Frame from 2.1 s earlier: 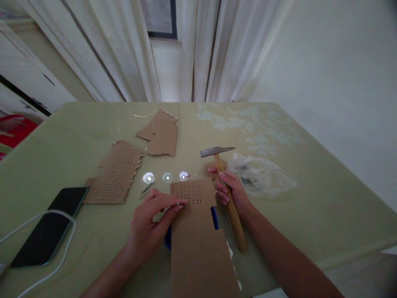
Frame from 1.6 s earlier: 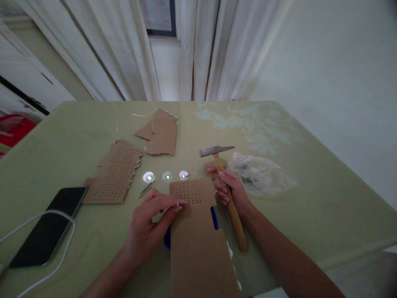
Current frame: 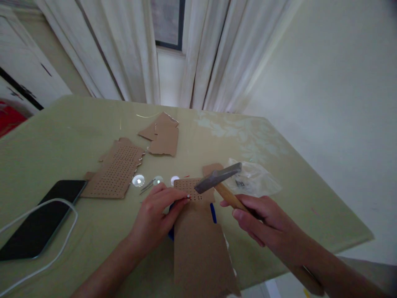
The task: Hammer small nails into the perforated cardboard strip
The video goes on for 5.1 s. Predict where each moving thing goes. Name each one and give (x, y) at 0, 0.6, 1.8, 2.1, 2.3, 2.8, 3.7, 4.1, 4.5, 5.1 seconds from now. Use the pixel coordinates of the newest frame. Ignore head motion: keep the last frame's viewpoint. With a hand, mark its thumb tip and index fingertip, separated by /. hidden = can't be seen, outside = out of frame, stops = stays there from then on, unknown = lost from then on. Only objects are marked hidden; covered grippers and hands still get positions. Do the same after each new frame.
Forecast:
wooden-handled hammer: (245, 212) (240, 220) (237, 225) (234, 225) (240, 219) (235, 221) (245, 198) (244, 200) (240, 203) (237, 204)
small steel nail: hidden hidden hidden hidden hidden hidden (149, 185) (183, 186) (183, 193) (186, 196)
left hand: (185, 196)/(189, 199) (186, 195)/(191, 199) (191, 209)/(190, 182) (192, 209)/(190, 183) (193, 210)/(191, 183) (188, 204)/(188, 180) (146, 194)/(145, 200) (182, 186)/(185, 190) (183, 195)/(185, 195) (185, 197)/(190, 198)
right hand: (233, 210)/(230, 222) (226, 221)/(231, 233) (216, 224)/(224, 235) (217, 223)/(224, 234) (221, 218)/(228, 230) (215, 218)/(224, 230) (243, 179)/(231, 176) (240, 181)/(228, 178) (235, 182)/(222, 181) (232, 184)/(218, 184)

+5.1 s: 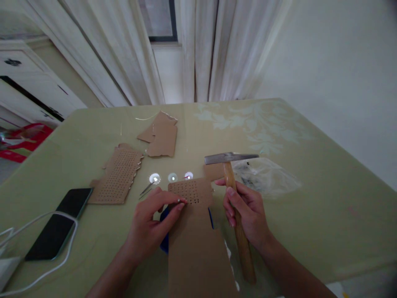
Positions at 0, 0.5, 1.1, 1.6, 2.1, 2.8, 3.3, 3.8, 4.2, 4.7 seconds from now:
wooden-handled hammer: (236, 210) (235, 210) (234, 210) (233, 212) (235, 220) (253, 242) (251, 229) (244, 236) (244, 236) (244, 232)
small steel nail: (179, 201) (181, 202) (182, 202) (182, 203) (185, 205) (182, 213) (183, 210) (179, 212) (182, 211) (178, 212)
left hand: (178, 203)/(183, 204) (180, 204)/(185, 205) (179, 204)/(185, 205) (180, 204)/(186, 206) (186, 205)/(192, 206) (188, 204)/(195, 206) (190, 205)/(196, 204) (189, 204)/(195, 206) (189, 204)/(195, 206) (193, 210)/(194, 194)
right hand: (228, 186)/(216, 186) (226, 187)/(215, 187) (225, 188)/(214, 186) (223, 189)/(213, 186) (219, 213)/(210, 211) (227, 239)/(242, 257) (223, 228)/(240, 248) (221, 233)/(241, 255) (219, 233)/(235, 250) (217, 227)/(232, 244)

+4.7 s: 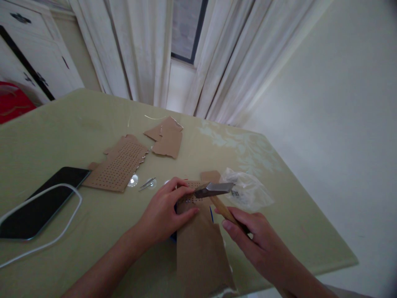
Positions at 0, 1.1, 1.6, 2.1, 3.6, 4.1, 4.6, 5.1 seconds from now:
wooden-handled hammer: (238, 225) (236, 211) (238, 219) hidden (238, 213) stops
long perforated cardboard strip: (200, 235) (198, 230) (192, 231) (193, 231) (194, 236) stops
left hand: (193, 208)/(196, 194) (186, 188)/(185, 195) (181, 191)/(182, 199) (183, 190)/(183, 198) (151, 180)/(145, 179) (153, 180)/(153, 182) (147, 184)/(144, 187) (151, 187)/(149, 193)
right hand: (218, 220)/(226, 236) (229, 184)/(216, 181) (234, 221)/(213, 216) unknown

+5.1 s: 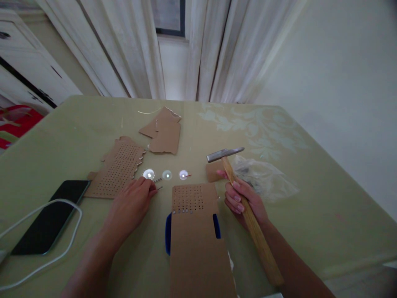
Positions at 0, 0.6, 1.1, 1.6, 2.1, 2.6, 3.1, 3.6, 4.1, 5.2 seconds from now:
wooden-handled hammer: (247, 213) (249, 215) (248, 215) (249, 215) (248, 216) (260, 225) (267, 250) (280, 245) (271, 248) (261, 244)
small steel nail: (158, 189) (188, 204) (192, 209) (192, 209) (193, 210) (197, 207) (198, 209) (201, 209) (201, 209) hidden
left hand: (153, 189)/(153, 193) (186, 205)/(189, 207) (191, 208)/(195, 211) (191, 207)/(195, 211) (190, 209)/(195, 214) (193, 208)/(197, 213) (195, 209)/(201, 211) (196, 208)/(201, 212) (196, 208)/(201, 212) (198, 214)/(201, 208)
right hand: (232, 183)/(224, 176) (231, 184)/(221, 175) (232, 184)/(220, 174) (231, 184)/(220, 175) (231, 185)/(220, 177) (243, 217)/(228, 211) (251, 255)/(236, 246) (250, 241)/(237, 230) (248, 245)/(233, 228) (238, 238)/(232, 236)

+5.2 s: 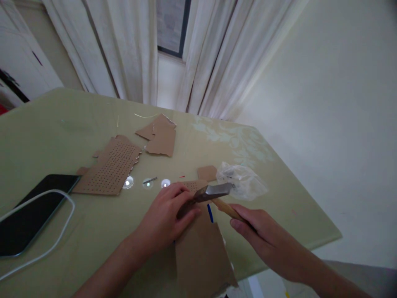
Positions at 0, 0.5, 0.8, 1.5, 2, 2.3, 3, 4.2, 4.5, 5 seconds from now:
wooden-handled hammer: (245, 223) (241, 224) (240, 226) (234, 185) (228, 202) (225, 204) (223, 205) (223, 206) (220, 206) (220, 209)
long perforated cardboard strip: (199, 234) (199, 234) (199, 234) (199, 234) (197, 223) (194, 218) (193, 220) (192, 225) stops
small steel nail: hidden hidden hidden hidden (155, 179) (155, 179) (155, 179) (151, 182) (158, 174) (164, 178)
left hand: (194, 207)/(196, 202) (195, 212)/(198, 186) (194, 212)/(197, 187) (184, 189)/(171, 167) (188, 201)/(181, 202) (188, 199)/(179, 197) (187, 200)/(180, 197) (149, 181)/(148, 184) (159, 174)/(160, 171) (167, 178)/(165, 176)
right hand: (229, 219)/(222, 222) (223, 223)/(215, 223) (222, 223)/(214, 224) (232, 175)/(222, 171) (221, 175)/(210, 175) (217, 176)/(207, 176) (215, 178)/(204, 176) (213, 179)/(203, 177) (210, 182)/(202, 180) (204, 188)/(207, 185)

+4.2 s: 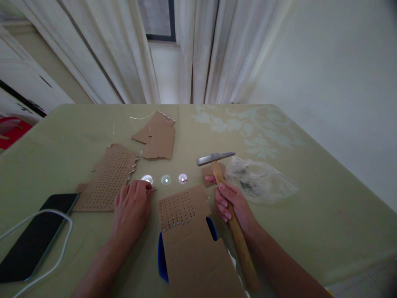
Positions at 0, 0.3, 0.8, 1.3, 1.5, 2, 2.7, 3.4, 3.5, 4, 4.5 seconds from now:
wooden-handled hammer: (232, 219) (229, 219) (229, 224) (227, 225) (227, 227) (229, 225) (230, 228) (237, 222) (237, 222) (238, 224) (270, 250)
long perforated cardboard strip: (194, 245) (194, 245) (194, 247) (193, 252) (193, 255) (193, 260) (194, 264) stops
small steel nail: (153, 190) (153, 184) (159, 188) (154, 186) (152, 186) (193, 219) (193, 220) (194, 218) stops
left hand: (149, 189)/(150, 191) (152, 185)/(155, 179) (160, 189)/(161, 185) (155, 185)/(156, 179) (149, 186)/(150, 179) (187, 219)/(192, 219) (186, 220)/(191, 220) (188, 218)/(191, 219) (188, 219)/(191, 219) (189, 220)/(193, 220) (192, 220)/(197, 221)
right hand: (217, 185)/(207, 180) (212, 189)/(206, 184) (206, 197)/(212, 190) (205, 201)/(211, 194) (204, 201)/(211, 195) (209, 190)/(213, 195) (211, 192)/(213, 196) (231, 185)/(218, 191) (230, 186)/(218, 192) (235, 184)/(214, 187) (254, 241)/(239, 244)

